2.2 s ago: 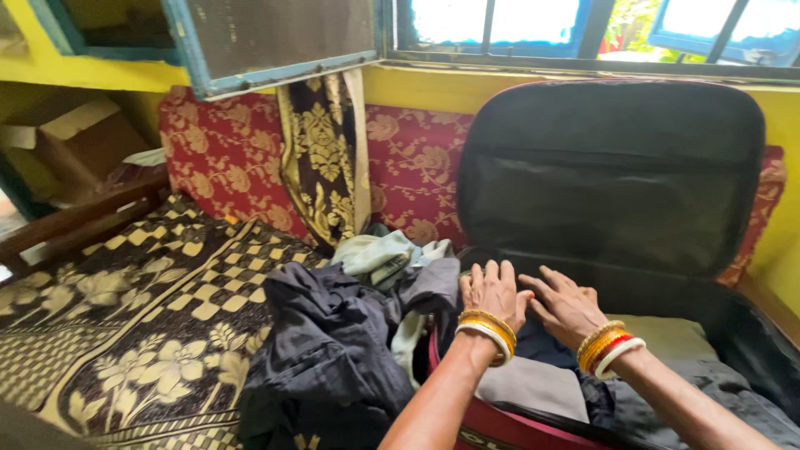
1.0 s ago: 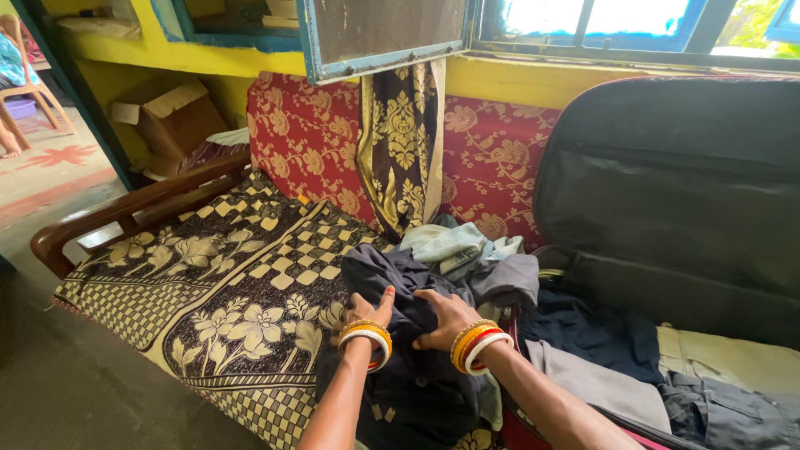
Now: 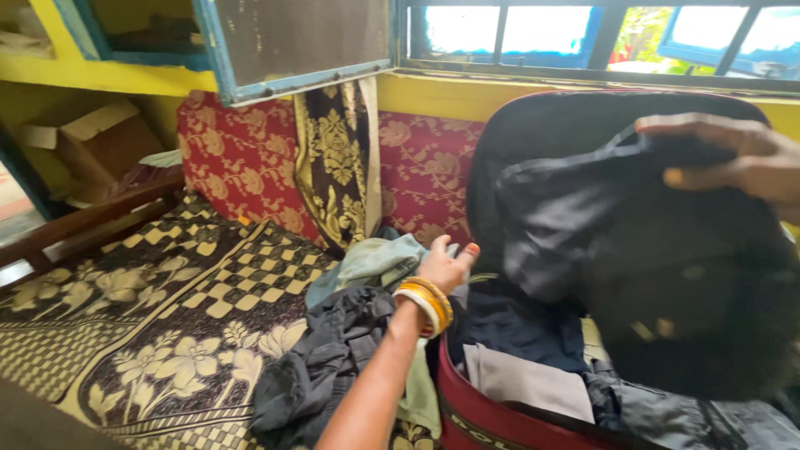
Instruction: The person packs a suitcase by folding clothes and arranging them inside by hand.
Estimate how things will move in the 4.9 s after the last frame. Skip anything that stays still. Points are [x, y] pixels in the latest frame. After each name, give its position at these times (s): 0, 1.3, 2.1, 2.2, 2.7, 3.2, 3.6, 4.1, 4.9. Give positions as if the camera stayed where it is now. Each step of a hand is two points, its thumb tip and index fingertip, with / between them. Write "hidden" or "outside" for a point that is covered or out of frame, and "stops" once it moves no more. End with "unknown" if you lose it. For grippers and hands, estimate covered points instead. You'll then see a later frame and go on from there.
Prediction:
dark navy cargo pants: [650, 256] [617, 371] [595, 361] [597, 365] [638, 316] [622, 351] [626, 341] [579, 317] [624, 349]
left hand: [474, 248]/[444, 238] [526, 336]/[508, 327] [520, 312]/[498, 322] [519, 303]/[497, 308] [510, 271]/[472, 289] [636, 331]/[574, 286] [628, 313]/[618, 292] [538, 229]/[520, 225] [637, 366]/[630, 333]
right hand: [666, 185]/[639, 139] [635, 360]/[650, 323] [675, 393]/[652, 361] [661, 373]/[649, 342] [755, 278]/[747, 274] [675, 331]/[658, 282] [678, 330]/[647, 285] [663, 386]/[652, 373] [743, 384]/[734, 376]

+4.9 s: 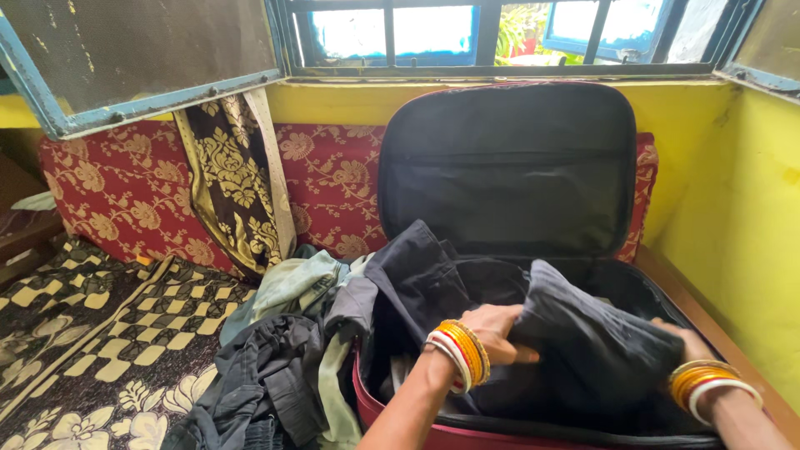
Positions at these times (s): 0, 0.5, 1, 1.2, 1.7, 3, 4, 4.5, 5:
dark navy cargo pants: [531, 337] [525, 348] [535, 333] [536, 334] [529, 330] [542, 334] [517, 324] [567, 328] [593, 329]
left hand: [534, 359]/[527, 325] [534, 359]/[550, 338] [558, 311]/[544, 298] [548, 309]/[524, 304] [543, 321]/[543, 269] [525, 299]/[506, 290] [551, 326]/[547, 281] [522, 344]/[493, 313] [568, 369]/[565, 338]
right hand: [636, 348]/[629, 341] [592, 327]/[576, 301] [622, 325]/[607, 302] [628, 324]/[614, 299] [621, 311]/[609, 289] [655, 312]/[653, 286] [560, 338]/[566, 317] [717, 250]/[707, 256] [783, 250]/[760, 258]

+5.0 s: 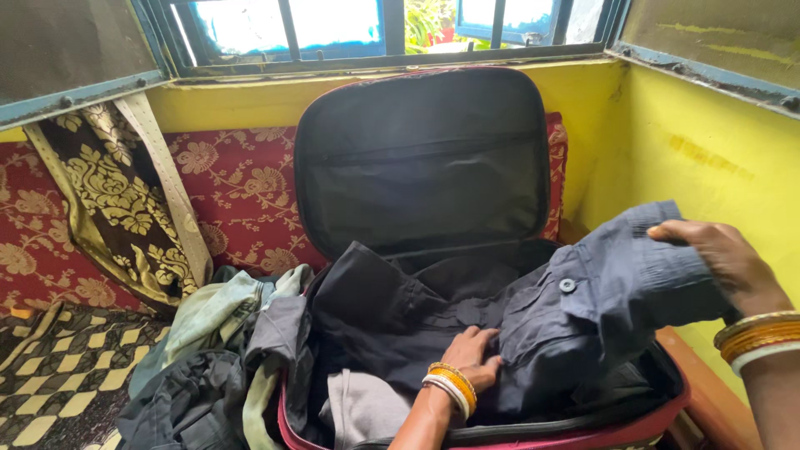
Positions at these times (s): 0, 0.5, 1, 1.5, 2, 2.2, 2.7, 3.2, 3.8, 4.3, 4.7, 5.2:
dark navy cargo pants: [519, 319] [433, 305] [434, 323] [505, 329] [511, 336] [510, 337] [501, 337] [498, 332] [492, 329] [497, 318] [490, 315] [478, 326]
left hand: [501, 362]/[496, 330] [482, 318]/[487, 329] [474, 356]/[457, 347] [489, 346]/[476, 325] [463, 360]/[452, 329] [473, 361]/[453, 327] [409, 328]/[376, 346] [385, 287]/[425, 282] [427, 331]/[409, 335] [401, 311]/[407, 311] [410, 296]/[423, 294] [373, 276]/[364, 268]
right hand: [672, 220]/[655, 229] [519, 200]/[498, 184] [496, 302]/[502, 313] [572, 294]/[576, 281] [473, 349]/[477, 293] [488, 360]/[465, 300] [499, 325]/[504, 280] [459, 344]/[484, 270] [490, 291]/[509, 282] [521, 284]/[539, 285] [535, 286]/[546, 290] [470, 322]/[478, 298]

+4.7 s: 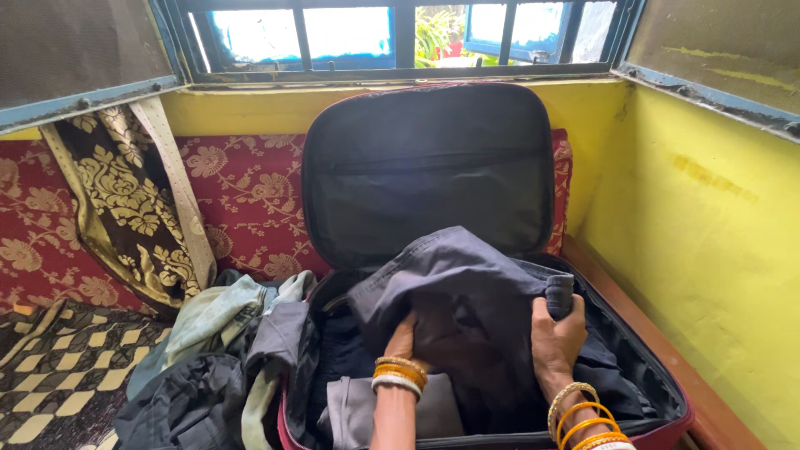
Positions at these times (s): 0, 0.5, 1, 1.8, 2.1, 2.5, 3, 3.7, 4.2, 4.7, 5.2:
dark navy cargo pants: [494, 325] [483, 336] [489, 347] [477, 346] [472, 345] [474, 350] [485, 350] [482, 346] [489, 344] [504, 339] [507, 348]
left hand: [414, 303]/[427, 303] [380, 282]/[371, 274] [386, 297]/[374, 299] [368, 322]/[366, 308] [371, 332]/[373, 329] [391, 331]/[391, 331] [392, 311]/[375, 312] [356, 298]/[330, 303] [396, 296]/[392, 291] [420, 333]/[407, 280] [424, 309]/[410, 320]
right hand: [540, 298]/[551, 303] [475, 331]/[484, 307] [450, 370]/[457, 335] [406, 348]/[406, 318] [434, 326]/[428, 319] [405, 349]/[408, 298] [452, 322]/[474, 290] [514, 299]/[495, 302] [495, 296]/[487, 299] [486, 303]/[481, 305] [492, 305]/[486, 308]

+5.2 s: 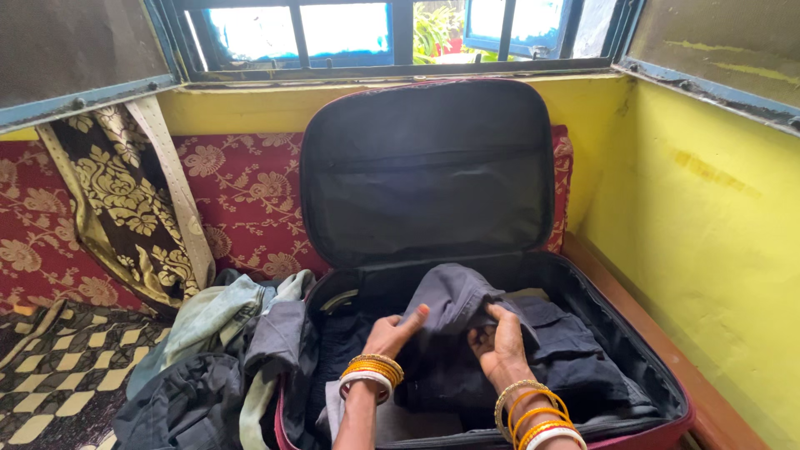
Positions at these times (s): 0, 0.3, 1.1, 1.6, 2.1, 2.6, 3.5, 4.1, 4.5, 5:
left hand: [423, 309]/[408, 321] [357, 290]/[364, 299] [416, 330]/[445, 288] [426, 349]/[451, 293] [418, 338]/[431, 308] [437, 339]/[426, 287] [433, 323]/[430, 275] [449, 322]/[436, 279] [429, 309]/[402, 281] [447, 314]/[423, 285]
right hand: [491, 303]/[485, 307] [496, 304]/[491, 308] [483, 303]/[483, 299] [496, 293]/[479, 288] [485, 294]/[484, 291] [437, 314]/[436, 303] [455, 316]/[455, 314] [443, 333]/[442, 309] [420, 350]/[426, 313] [444, 305]/[445, 296]

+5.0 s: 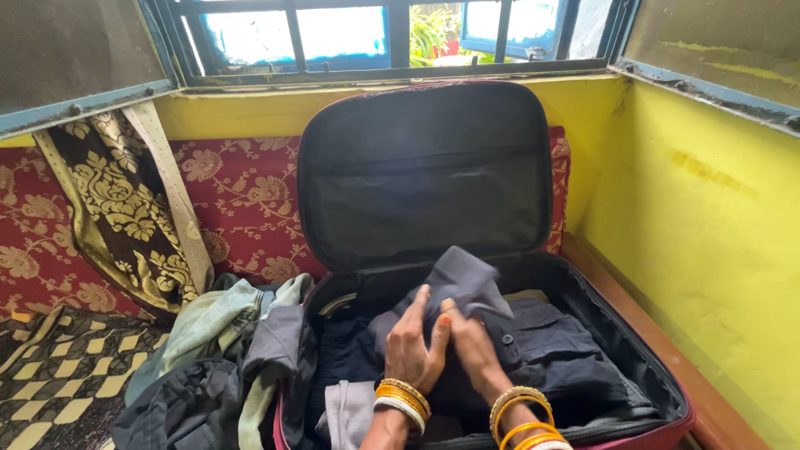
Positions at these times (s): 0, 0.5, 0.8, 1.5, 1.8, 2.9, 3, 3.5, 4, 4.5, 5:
dark navy cargo pants: [502, 347] [503, 342] [502, 342] [488, 353] [489, 349] [495, 344] [492, 345] [493, 345] [477, 346] stops
left hand: [447, 315]/[423, 285] [442, 333]/[424, 283] [429, 332]/[408, 286] [327, 324]/[333, 317] [370, 338]/[354, 313] [379, 303]/[374, 292] [374, 299]/[369, 290] [397, 308]/[392, 287] [338, 317]/[343, 307] [345, 308]/[362, 295] [359, 310]/[367, 320]
right hand: [445, 306]/[445, 297] [485, 286]/[454, 282] [474, 289]/[445, 284] [403, 394]/[399, 367] [404, 338]/[414, 336] [466, 295]/[443, 291] [464, 294]/[441, 291] [482, 281]/[446, 279] [436, 305]/[415, 308] [384, 341]/[389, 323] [401, 317]/[393, 321]

